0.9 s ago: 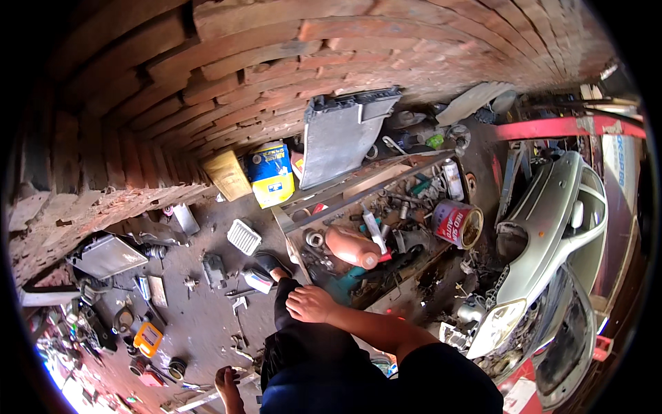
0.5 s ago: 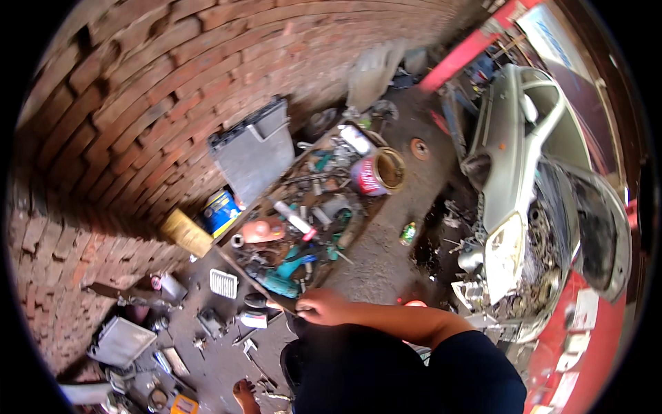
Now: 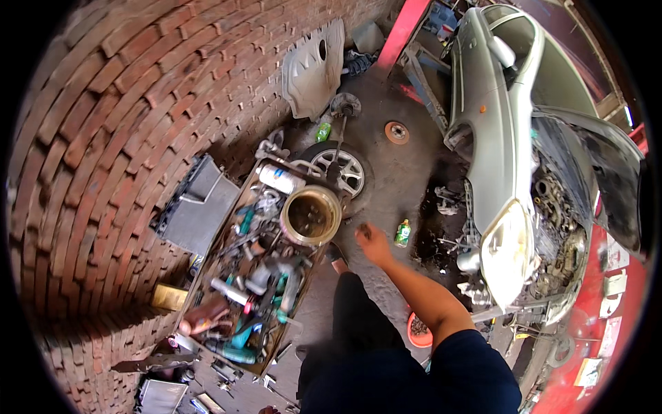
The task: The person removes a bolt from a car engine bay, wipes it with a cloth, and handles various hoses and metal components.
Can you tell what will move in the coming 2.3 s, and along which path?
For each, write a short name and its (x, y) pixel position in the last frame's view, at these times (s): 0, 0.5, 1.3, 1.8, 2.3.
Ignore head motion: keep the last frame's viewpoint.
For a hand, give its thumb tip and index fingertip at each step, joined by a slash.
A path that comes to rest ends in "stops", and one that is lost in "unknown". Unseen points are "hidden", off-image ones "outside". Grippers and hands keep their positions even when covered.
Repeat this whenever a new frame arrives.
curved AC hose with bent metal pipe ends: (297, 166) (297, 166) (292, 156) (356, 98) (489, 215)
left hand: (278, 408)/(277, 410) (312, 380)/(311, 380) (366, 376)/(364, 377) (313, 279)/(300, 282) (352, 253)/(355, 240)
right hand: (361, 232)/(363, 232) (321, 176)/(324, 177) (284, 164)/(286, 169) (344, 113)/(338, 120) (450, 222)/(445, 217)

